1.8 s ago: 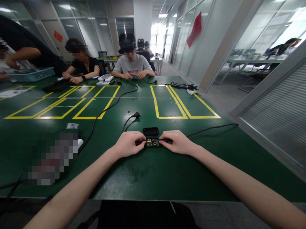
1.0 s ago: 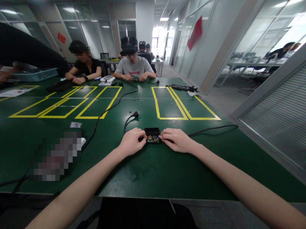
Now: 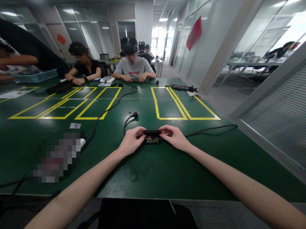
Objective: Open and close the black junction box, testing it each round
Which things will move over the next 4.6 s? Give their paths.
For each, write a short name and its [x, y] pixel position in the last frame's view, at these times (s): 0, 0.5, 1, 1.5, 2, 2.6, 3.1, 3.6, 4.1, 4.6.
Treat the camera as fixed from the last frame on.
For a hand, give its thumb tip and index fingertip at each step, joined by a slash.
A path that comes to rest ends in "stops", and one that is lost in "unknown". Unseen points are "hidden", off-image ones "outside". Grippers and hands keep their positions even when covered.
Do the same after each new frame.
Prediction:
black junction box lid: [153, 132] [152, 133] [152, 138] [154, 139] [154, 141] [159, 142] [158, 145] [156, 141] [151, 139] [154, 146]
black junction box base: [153, 142] [153, 142] [153, 142] [154, 143] [154, 145] [159, 146] [157, 148] [155, 146] [152, 143] [153, 151]
left hand: [145, 136]/[147, 133] [145, 135]/[147, 133] [147, 142]/[147, 138] [151, 143]/[147, 140] [153, 148]/[149, 142] [156, 147]/[154, 143] [156, 148]/[160, 136] [146, 147]/[152, 142] [152, 145]/[149, 142] [155, 153]/[151, 146]
right hand: [159, 135]/[157, 132] [159, 135]/[157, 133] [158, 141]/[156, 136] [158, 145]/[155, 138] [155, 146]/[155, 142] [157, 148]/[161, 146] [156, 140]/[162, 147] [154, 144]/[154, 138] [155, 144]/[153, 139] [155, 147]/[157, 145]

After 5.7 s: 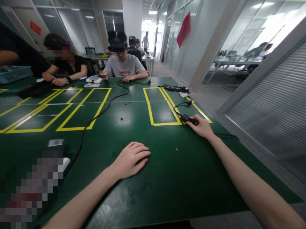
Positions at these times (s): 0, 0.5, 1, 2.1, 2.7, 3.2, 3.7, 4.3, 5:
black junction box lid: [187, 118] [190, 115] [198, 116] [194, 116] [193, 119] [183, 118] [148, 151] [144, 145] [144, 145]
circuit board with black power cord: hidden hidden [195, 121] [192, 118] [202, 116] [184, 121] [151, 156] [150, 155] [148, 150]
black junction box base: [185, 121] [189, 118] [193, 120] [189, 119] [189, 120] [179, 123] [151, 171] stops
left hand: [148, 158]/[152, 155] [151, 162]/[154, 159] [151, 162]/[154, 160] [150, 159]/[152, 158] [150, 160]/[152, 159] [150, 159]/[152, 158] [147, 166]/[147, 155] [146, 164]/[149, 147] [142, 156]/[147, 147]
right hand: [186, 122]/[190, 121] [189, 119]/[192, 118] [201, 113]/[200, 114] [189, 120]/[191, 119] [195, 115]/[196, 114] [181, 124]/[183, 120] [151, 162]/[144, 152] [154, 156]/[158, 157] [152, 155]/[147, 147]

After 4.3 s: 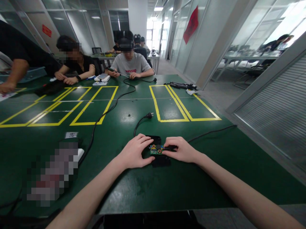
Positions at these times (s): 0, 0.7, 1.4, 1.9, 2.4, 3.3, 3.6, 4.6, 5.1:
black junction box base: [161, 162] [161, 162] [161, 162] [161, 162] [156, 156] [152, 150] stops
left hand: [152, 158]/[156, 142] [148, 151]/[153, 142] [144, 144]/[146, 145] [145, 153]/[146, 155] [144, 152]/[144, 155] [144, 145]/[141, 149] [143, 139]/[142, 140] stops
right hand: [161, 151]/[165, 152] [159, 149]/[154, 142] [163, 142]/[164, 144] [163, 150]/[163, 151] [163, 151]/[162, 151] [159, 148]/[160, 148] [160, 138]/[158, 137] [159, 139]/[162, 138] [160, 139]/[163, 138]

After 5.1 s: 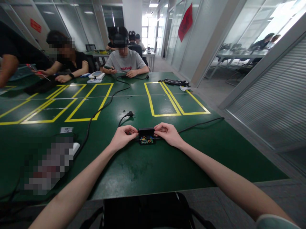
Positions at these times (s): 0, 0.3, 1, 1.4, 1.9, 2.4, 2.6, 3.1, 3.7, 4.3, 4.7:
black junction box lid: [146, 132] [147, 136] [147, 139] [150, 141] [149, 141] [151, 139] [151, 139] [151, 140] [150, 140] [149, 140] [151, 136]
left hand: [138, 134]/[138, 134] [139, 136]/[138, 135] [151, 146]/[141, 141] [152, 147]/[141, 144] [153, 147]/[145, 143] [153, 145]/[148, 139] [152, 145]/[150, 138] [152, 146]/[152, 138] [150, 144]/[152, 136] [150, 144]/[149, 138] [151, 143]/[152, 134]
right hand: [153, 133]/[156, 132] [156, 136]/[157, 135] [151, 144]/[152, 140] [153, 148]/[152, 140] [151, 146]/[157, 145] [152, 146]/[156, 142] [153, 146]/[153, 140] [153, 147]/[152, 141] [153, 143]/[151, 138] [152, 144]/[151, 141] [152, 140]/[153, 137]

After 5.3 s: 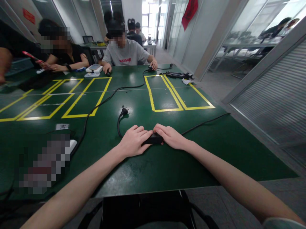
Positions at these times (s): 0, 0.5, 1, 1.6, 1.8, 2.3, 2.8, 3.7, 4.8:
black junction box lid: [154, 137] [153, 137] [155, 128] [187, 106] [185, 106] [195, 101] [197, 103] hidden [146, 128]
circuit board with black power cord: hidden hidden hidden hidden hidden [198, 105] [196, 105] hidden [149, 133]
black junction box base: [155, 142] [153, 140] [154, 131] [186, 109] [184, 109] [192, 106] [192, 106] hidden [147, 145]
left hand: [152, 143]/[153, 134] [152, 142]/[150, 135] [150, 136]/[153, 124] [147, 137]/[151, 133] [148, 138]/[151, 134] [147, 138]/[151, 135] [148, 138]/[151, 135] [148, 138]/[152, 134] [147, 140]/[148, 130]
right hand: [154, 130]/[155, 136] [154, 143]/[155, 138] [158, 131]/[161, 129] [187, 109]/[190, 108] [186, 110]/[188, 107] [196, 104]/[197, 102] [195, 105]/[196, 104] unknown

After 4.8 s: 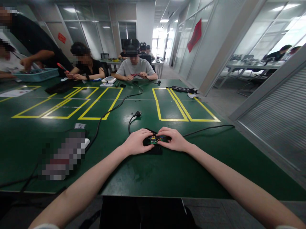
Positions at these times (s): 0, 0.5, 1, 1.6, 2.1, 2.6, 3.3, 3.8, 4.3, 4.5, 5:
circuit board with black power cord: [155, 139] [154, 140] [151, 139] [153, 146] stops
left hand: [152, 146]/[154, 137] [153, 142]/[153, 139] [143, 138]/[142, 139] [144, 146]/[147, 145] [145, 143]/[142, 146] [146, 143]/[143, 143] [145, 136]/[143, 138] [145, 138]/[142, 139] [145, 140]/[144, 136] stops
right hand: [157, 142]/[155, 139] [157, 145]/[153, 139] [157, 142]/[152, 135] [162, 144]/[162, 147] [160, 139]/[164, 146] [159, 140]/[159, 139] [158, 133]/[159, 134] [157, 134]/[159, 135] stops

